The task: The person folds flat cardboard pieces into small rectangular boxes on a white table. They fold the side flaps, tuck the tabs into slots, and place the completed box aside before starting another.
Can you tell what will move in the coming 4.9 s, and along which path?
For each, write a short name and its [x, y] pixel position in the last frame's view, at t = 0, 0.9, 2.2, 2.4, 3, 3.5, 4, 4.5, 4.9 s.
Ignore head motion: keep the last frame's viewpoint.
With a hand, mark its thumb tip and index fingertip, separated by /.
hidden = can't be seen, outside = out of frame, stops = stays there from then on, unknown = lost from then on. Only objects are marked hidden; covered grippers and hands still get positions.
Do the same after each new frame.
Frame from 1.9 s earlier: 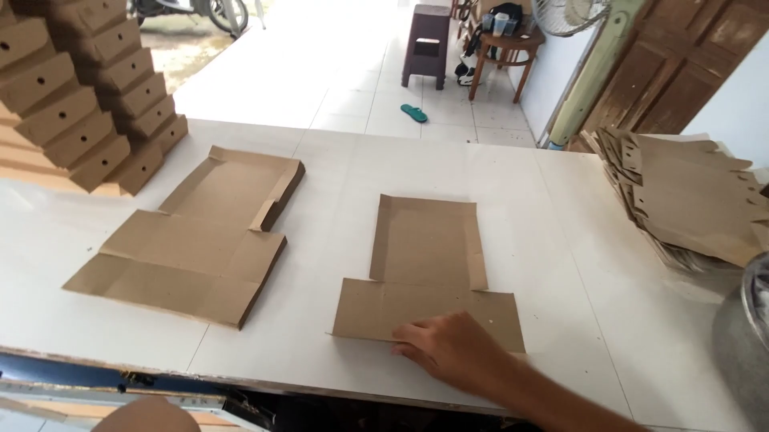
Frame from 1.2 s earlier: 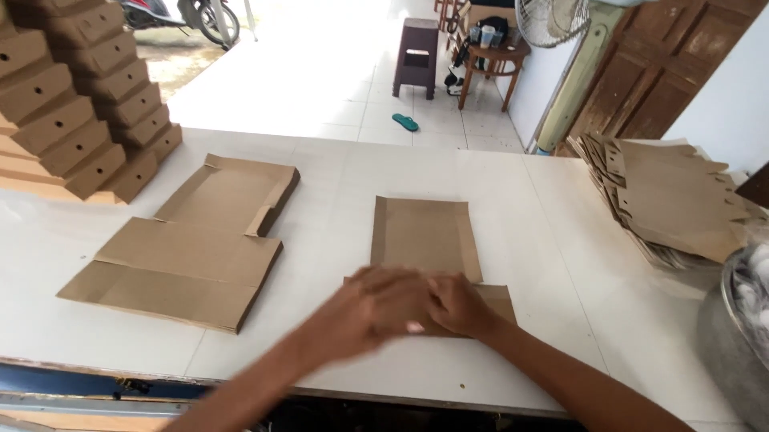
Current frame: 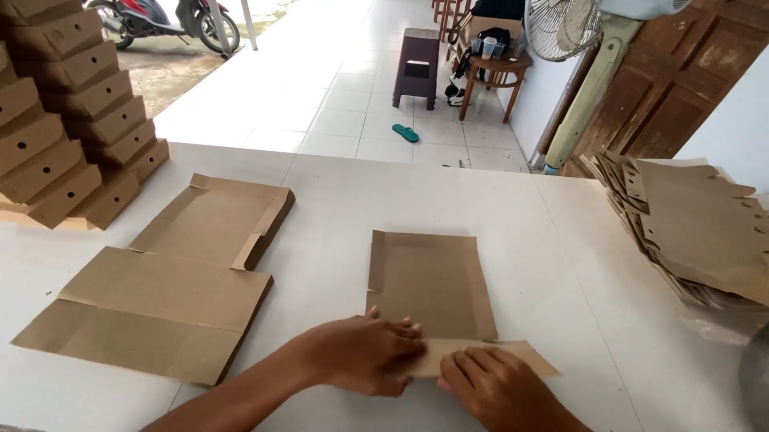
flat brown cardboard box blank: [433, 306] [424, 292] [434, 309] [433, 312] [431, 321] [428, 347] [424, 356] [421, 405] [451, 404]
left hand: [407, 385]/[415, 350] [404, 312]/[402, 269] [423, 336]/[428, 292] [423, 333]/[424, 294] [407, 296]/[413, 284] [391, 277]/[389, 258] [394, 294]/[390, 260] [406, 297]/[405, 268] [414, 299]/[413, 285]
right hand: [440, 377]/[447, 364] [484, 305]/[465, 284] [446, 339]/[439, 301] [446, 344]/[440, 303] [447, 358]/[448, 298] [458, 406]/[426, 407] outside/[424, 416] [438, 421]/[442, 388] [434, 330]/[435, 280]

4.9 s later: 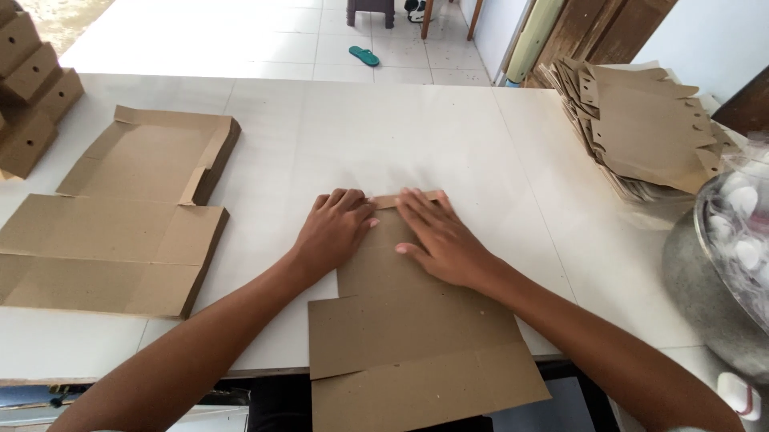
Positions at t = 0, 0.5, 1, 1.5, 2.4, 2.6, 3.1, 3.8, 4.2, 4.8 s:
flat brown cardboard box blank: [415, 306] [414, 308] [410, 306] [415, 285] [413, 279] [412, 278] [413, 279] [415, 275] [417, 273] [403, 283]
left hand: [375, 218]/[374, 205] [370, 217]/[372, 207] [370, 202]/[368, 198] [370, 182]/[368, 178] [389, 249]/[405, 236] [411, 256]/[406, 218] [408, 241]/[405, 202] [404, 245]/[392, 201] [370, 221]/[373, 179] [373, 201]/[380, 177]
right hand: [395, 243]/[394, 196] [403, 223]/[401, 198] [432, 215]/[426, 198] [456, 184]/[468, 151] [415, 242]/[411, 236] [419, 242]/[410, 236] [404, 232]/[404, 198] [415, 247]/[417, 200] [445, 205]/[461, 176] [405, 268]/[387, 234]

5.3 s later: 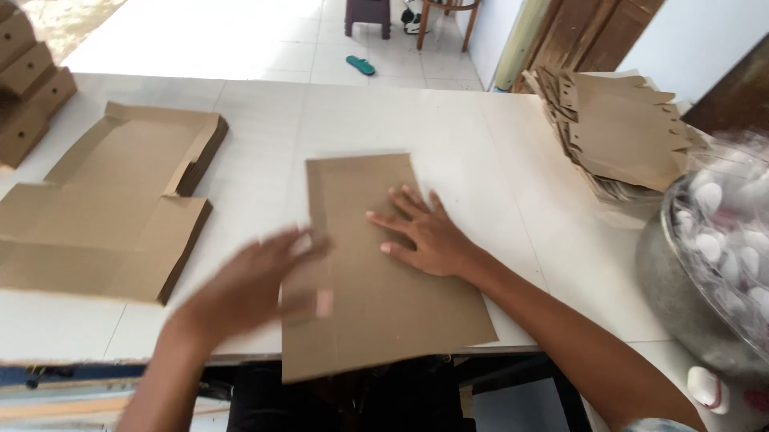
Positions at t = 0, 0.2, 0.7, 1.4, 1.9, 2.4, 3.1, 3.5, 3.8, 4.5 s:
flat brown cardboard box blank: [375, 266] [377, 250] [376, 248] [378, 254] [371, 249] [369, 254] [366, 254] [372, 256] [370, 255] [368, 243]
left hand: [317, 298]/[328, 238] [308, 376]/[309, 299] [305, 354]/[288, 298] [307, 364]/[308, 334] [301, 322]/[244, 272] [313, 337]/[231, 304] [383, 369]/[366, 301] [352, 369]/[358, 336] [359, 353]/[363, 340] [339, 304]/[341, 291]
right hand: [383, 249]/[369, 217] [387, 237]/[379, 211] [393, 229]/[384, 210] [392, 232]/[386, 212] [388, 236]/[381, 217] [389, 236]/[381, 218] [388, 238]/[379, 218] [389, 236]/[380, 216] [386, 239]/[378, 219] [339, 319]/[334, 247]

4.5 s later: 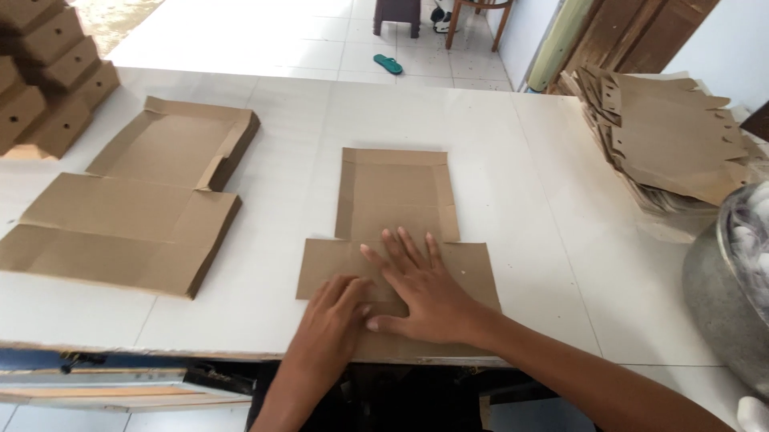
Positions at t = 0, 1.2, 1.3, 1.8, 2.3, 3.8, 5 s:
left hand: [365, 307]/[367, 293] [374, 292]/[358, 243] [382, 284]/[363, 244] [360, 331]/[362, 291] [362, 266]/[352, 226] [382, 214]/[375, 163] [359, 164]/[362, 153]
right hand: [364, 322]/[361, 248] [362, 331]/[356, 250] [363, 336]/[353, 253] [361, 326]/[364, 246] [365, 324]/[356, 264] stops

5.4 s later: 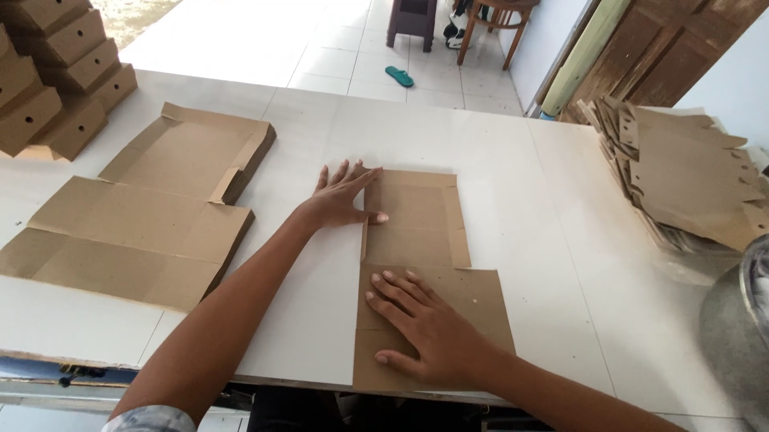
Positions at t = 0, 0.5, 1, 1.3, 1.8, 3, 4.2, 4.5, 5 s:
flat brown cardboard box blank: [421, 271] [420, 273] [419, 275] [419, 279] [424, 281] [430, 288] [433, 285] [429, 284] [426, 287]
left hand: [387, 218]/[380, 171] [365, 180]/[360, 164] [375, 184]/[376, 184] [385, 190]/[388, 171] [388, 195]/[389, 174] [401, 201]/[400, 183] [431, 188]/[434, 175] [424, 186]/[430, 172] [428, 194]/[430, 179]
right hand: [373, 356]/[364, 294] [377, 364]/[364, 302] [373, 363]/[362, 299] [396, 297]/[385, 261] [435, 195]/[454, 174] [425, 201]/[431, 182] [451, 183]/[446, 174] [437, 200]/[432, 190] [441, 220]/[433, 198]

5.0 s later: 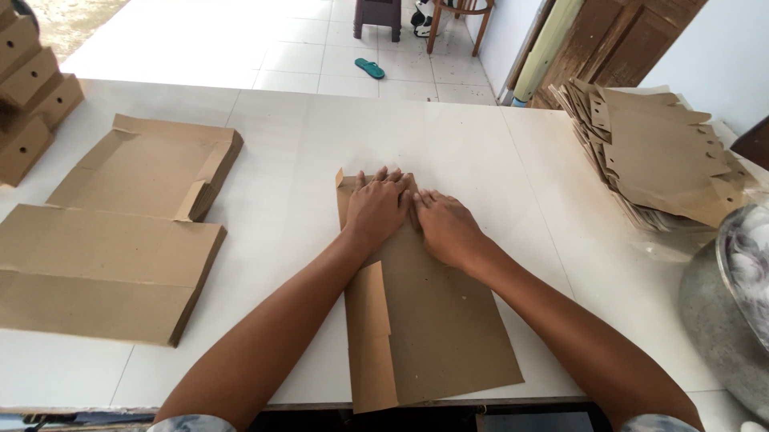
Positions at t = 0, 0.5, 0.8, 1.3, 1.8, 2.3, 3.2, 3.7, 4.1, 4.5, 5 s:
flat brown cardboard box blank: [415, 288] [412, 287] [410, 282] [410, 283] [414, 287] [414, 285] [408, 284] [407, 281] [396, 280] [399, 281] [404, 281]
left hand: [409, 192]/[410, 176] [412, 195]/[417, 186] [413, 199]/[420, 189] [419, 205]/[420, 188] [430, 214]/[422, 186] [441, 234]/[422, 184] [438, 223]/[426, 184] [431, 217]/[426, 182] stops
right hand: [425, 218]/[414, 196] [421, 239]/[429, 245] [418, 220]/[423, 216] [420, 241]/[432, 233] [428, 251]/[431, 229] [442, 243]/[448, 239] [427, 260]/[438, 265] [405, 285]/[417, 242] [399, 342]/[404, 269] outside/[399, 329] [486, 352]/[487, 312]

